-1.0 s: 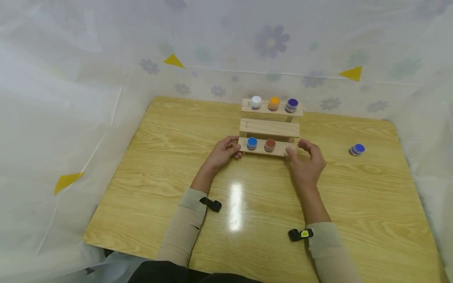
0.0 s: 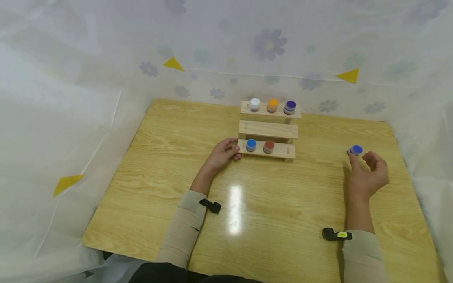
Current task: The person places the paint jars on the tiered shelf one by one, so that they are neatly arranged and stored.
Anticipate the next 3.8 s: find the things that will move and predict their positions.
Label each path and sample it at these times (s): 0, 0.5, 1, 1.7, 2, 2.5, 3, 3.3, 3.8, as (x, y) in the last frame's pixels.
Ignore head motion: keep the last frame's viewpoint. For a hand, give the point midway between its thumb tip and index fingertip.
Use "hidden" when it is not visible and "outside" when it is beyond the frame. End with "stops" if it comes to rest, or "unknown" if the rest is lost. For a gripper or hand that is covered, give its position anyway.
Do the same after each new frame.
paint jar with dark blue lid: (355, 151) (355, 151) (357, 150) (358, 151) (350, 150) (332, 149) (316, 148) (304, 149) (292, 148)
right hand: (361, 151) (365, 148) (360, 145) (360, 146) (351, 146) (333, 146) (317, 147) (305, 148) (293, 147)

